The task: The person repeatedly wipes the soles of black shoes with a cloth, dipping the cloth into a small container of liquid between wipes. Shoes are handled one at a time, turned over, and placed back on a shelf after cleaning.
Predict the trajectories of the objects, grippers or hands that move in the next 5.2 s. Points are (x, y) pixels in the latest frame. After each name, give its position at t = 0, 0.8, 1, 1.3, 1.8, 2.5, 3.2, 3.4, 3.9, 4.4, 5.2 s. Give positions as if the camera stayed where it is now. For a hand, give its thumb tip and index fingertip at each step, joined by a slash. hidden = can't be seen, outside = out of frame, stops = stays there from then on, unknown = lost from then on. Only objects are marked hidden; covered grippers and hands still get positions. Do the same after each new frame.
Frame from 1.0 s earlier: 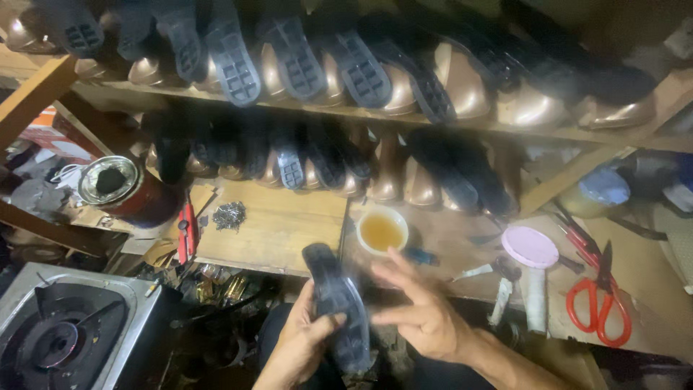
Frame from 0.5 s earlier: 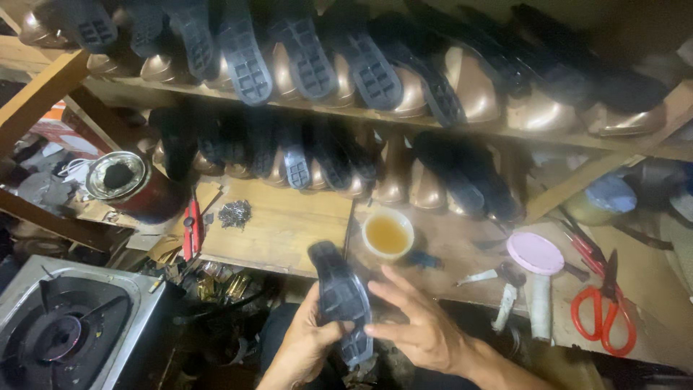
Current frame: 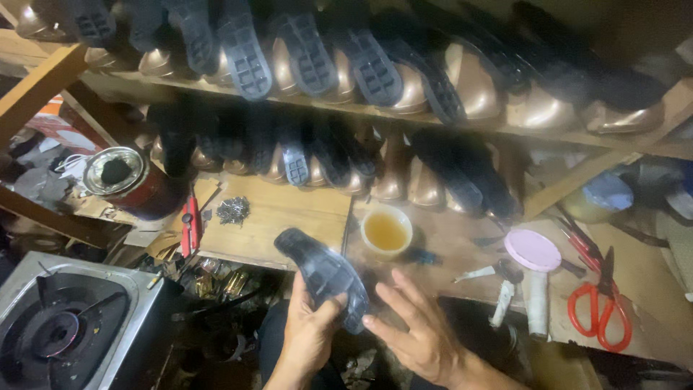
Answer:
black shoe sole: (323, 278) (383, 365) (374, 364) (373, 349) (407, 152) (373, 147) (356, 137) (361, 142) (362, 135) (383, 145) (383, 145)
black shoe sole: (449, 171) (449, 171) (449, 171) (449, 171) (449, 171) (449, 171) (449, 171) (449, 171) (449, 171) (449, 171) (456, 184)
left hand: (342, 297)/(328, 260) (342, 388)/(367, 341) outside/(359, 350) outside/(346, 354) (312, 301)/(308, 282) (320, 310)/(321, 298) (319, 309)/(320, 297) (320, 310)/(322, 297) (320, 311)/(322, 298) (319, 313)/(322, 298) (328, 309)/(330, 294)
right hand: (382, 327)/(365, 319) (419, 339)/(376, 305) (421, 347)/(373, 308) (422, 347)/(372, 295) (406, 184)/(436, 140) (369, 185)/(377, 149) (359, 173)/(384, 130) (367, 181)/(382, 142) (371, 174)/(392, 149) (363, 187)/(383, 155) (452, 184)/(460, 158)

